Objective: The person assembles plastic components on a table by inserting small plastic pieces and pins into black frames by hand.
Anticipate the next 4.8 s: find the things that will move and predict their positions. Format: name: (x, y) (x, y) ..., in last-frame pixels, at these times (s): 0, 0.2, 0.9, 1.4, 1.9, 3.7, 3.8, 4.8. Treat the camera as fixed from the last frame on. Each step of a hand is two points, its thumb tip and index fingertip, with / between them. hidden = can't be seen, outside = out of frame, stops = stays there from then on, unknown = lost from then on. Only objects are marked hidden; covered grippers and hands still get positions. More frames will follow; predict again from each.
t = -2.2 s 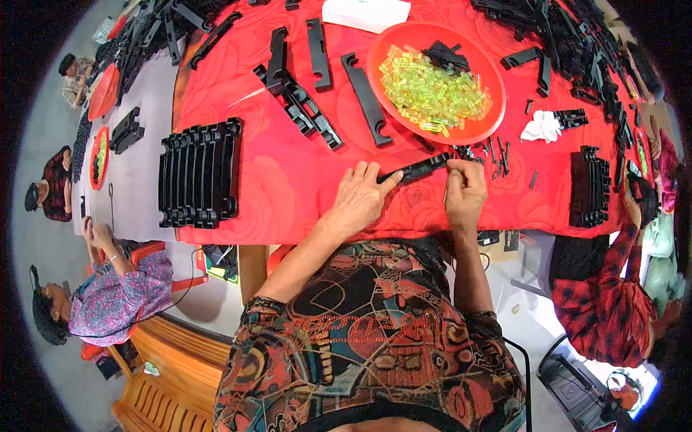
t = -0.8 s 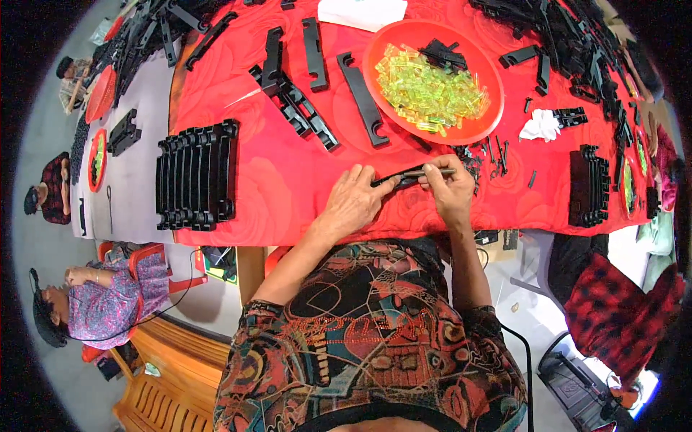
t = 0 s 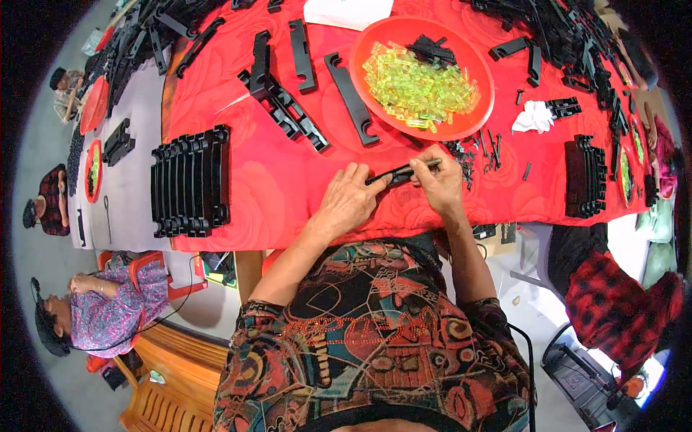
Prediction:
black plastic frame: (396, 176) (397, 175) (397, 175) (397, 176) (396, 175) (403, 164) stops
thin metal rod tool: (419, 166) (419, 164) (422, 168) (425, 171) (456, 178) (455, 156) stops
right hand: (412, 159)/(417, 166) (412, 156)/(417, 162) (415, 157)/(421, 163) (426, 159)/(419, 166) (467, 153)/(453, 163) (446, 141)/(443, 156) stops

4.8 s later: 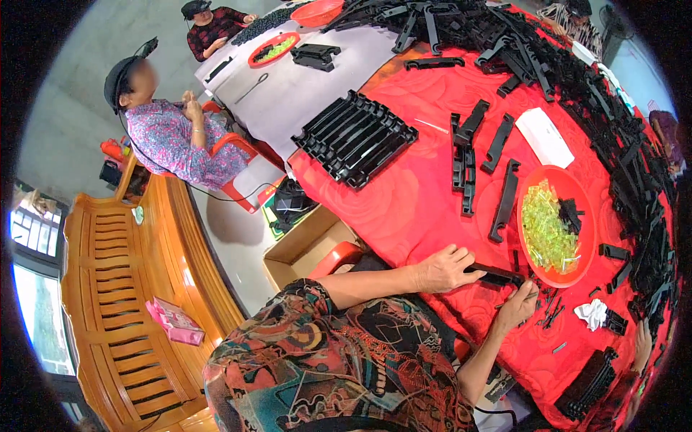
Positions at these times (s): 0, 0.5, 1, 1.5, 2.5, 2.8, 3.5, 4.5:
black plastic frame: (489, 274) (489, 276) (487, 276) (482, 269) (476, 267) stops
left hand: (465, 280)/(483, 270) (466, 281)/(481, 271) (465, 282)/(480, 272) (460, 288)/(477, 269) (297, 139)/(288, 140) (298, 138)/(289, 139) (300, 137)/(291, 137) (304, 143)/(295, 139)

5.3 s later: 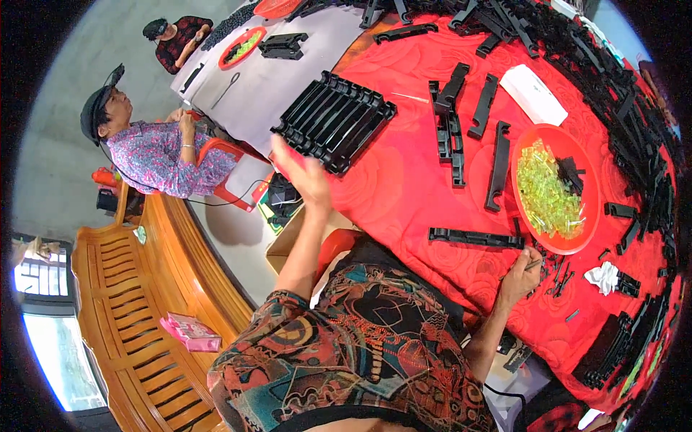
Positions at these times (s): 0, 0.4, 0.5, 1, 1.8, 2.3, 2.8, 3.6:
black plastic frame: (477, 238) (478, 239) (478, 238) (483, 238) (478, 242) (442, 227) (356, 131) (357, 128)
left hand: (312, 157)/(283, 139) (454, 250)/(461, 226) (453, 251)/(462, 228) (451, 253)/(461, 230) (452, 255)/(452, 241) (411, 235)/(413, 219) (345, 160)/(336, 145) (348, 153)/(342, 141)

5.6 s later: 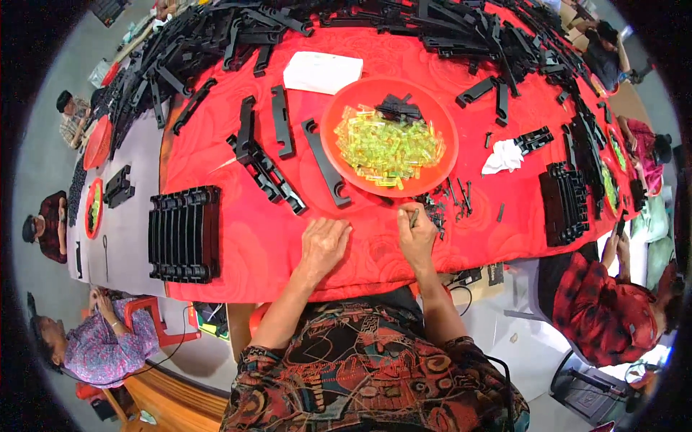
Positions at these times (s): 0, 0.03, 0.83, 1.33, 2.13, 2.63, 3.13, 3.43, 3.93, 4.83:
thin metal rod tool: (414, 218) (414, 217) (399, 217) (397, 218) (394, 218) (398, 218) (395, 218) (398, 218) (403, 217) (400, 232)
black plastic frame: (255, 171) (255, 171) (255, 171) (256, 170) (255, 177) (263, 176) (279, 210) (331, 252) (347, 232) (353, 229)
left hand: (347, 228)/(344, 226) (348, 229)/(344, 227) (317, 213)/(314, 213) (284, 179)/(250, 175) (253, 199)/(243, 193) (262, 192)/(259, 195) (269, 253)/(263, 244) (309, 274)/(304, 259) (321, 252)/(314, 230) (332, 246)/(316, 219)

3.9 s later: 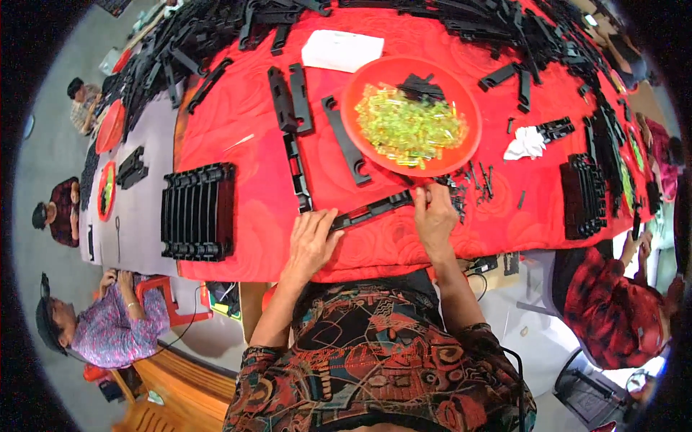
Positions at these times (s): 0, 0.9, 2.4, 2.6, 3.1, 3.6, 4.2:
thin metal rod tool: (426, 199) (422, 214) (420, 217) (420, 217) (420, 217) hidden hidden
small yellow-green plastic vial: hidden hidden hidden hidden (391, 192) (372, 204) (385, 202)
left hand: (339, 232)/(333, 209) (351, 225)/(336, 197) (296, 163)/(295, 164) (303, 163)/(300, 164) (344, 188)/(339, 186) (365, 209)/(361, 201) (355, 227)/(347, 202)
right hand: (422, 191)/(428, 191) (430, 190)/(432, 192) (469, 117)/(467, 111) (475, 121)/(475, 113) (404, 195)/(412, 190) (383, 205)/(387, 200) (396, 202)/(399, 200)

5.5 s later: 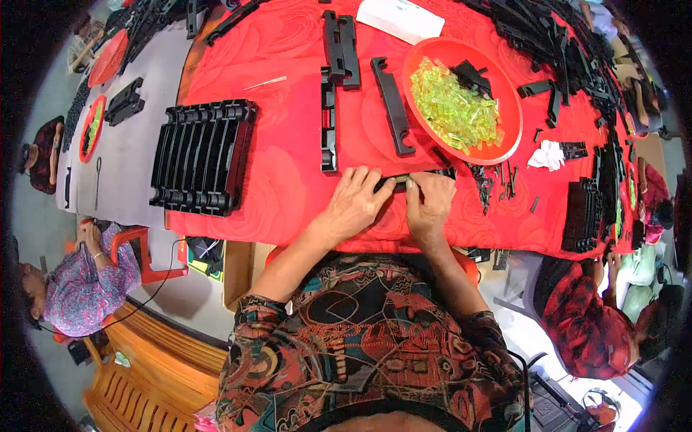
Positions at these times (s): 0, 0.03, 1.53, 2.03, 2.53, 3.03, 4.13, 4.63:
right hand: (411, 183)/(415, 176) (411, 184)/(415, 175) (410, 193)/(409, 179) (411, 196)/(409, 179) (420, 196)/(417, 181) (409, 201)/(406, 181) (443, 202)/(453, 204) (442, 201)/(453, 204)

